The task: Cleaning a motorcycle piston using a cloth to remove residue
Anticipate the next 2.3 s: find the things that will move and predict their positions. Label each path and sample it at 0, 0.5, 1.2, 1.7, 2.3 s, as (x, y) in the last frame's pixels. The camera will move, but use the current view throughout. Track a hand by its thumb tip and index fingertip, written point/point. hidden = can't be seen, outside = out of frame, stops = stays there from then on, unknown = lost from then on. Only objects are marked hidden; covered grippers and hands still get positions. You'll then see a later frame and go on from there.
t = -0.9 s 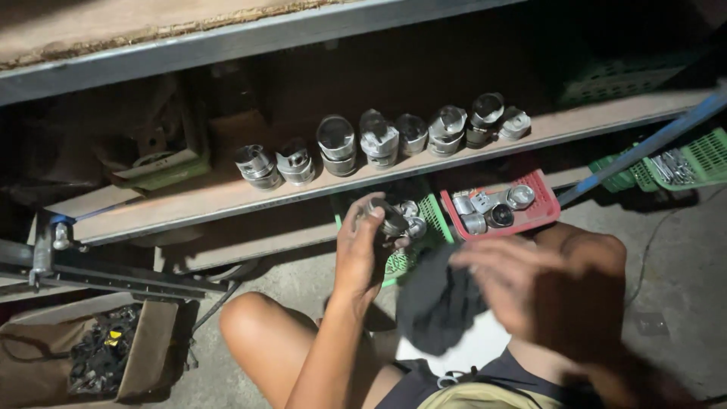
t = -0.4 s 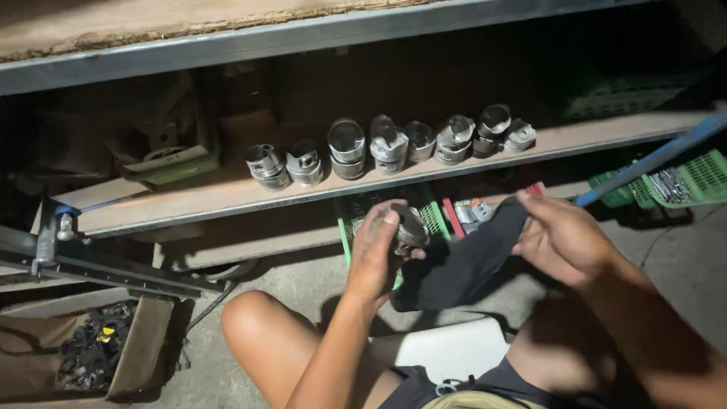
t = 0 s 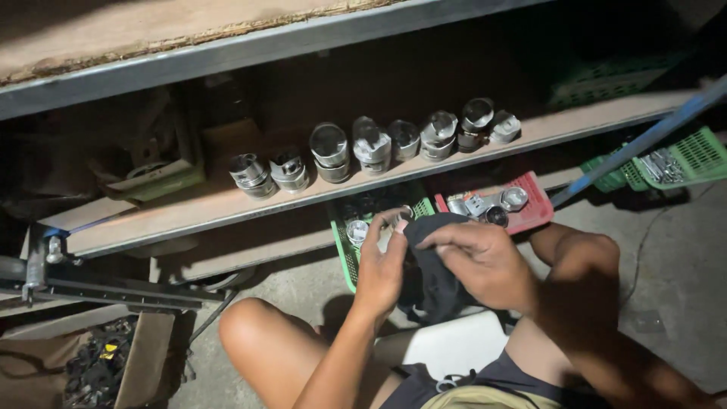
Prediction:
metal motorcycle piston: (400, 223) (393, 223) (407, 245) (412, 241) (411, 255)
left hand: (401, 228)/(407, 215) (388, 226)/(400, 213) (391, 250)/(411, 241) (401, 253)/(409, 236) (422, 263)/(403, 234)
right hand: (445, 257)/(421, 244) (407, 248)/(416, 220) (420, 272)/(423, 230) (432, 259)/(425, 228) (438, 247)/(426, 229)

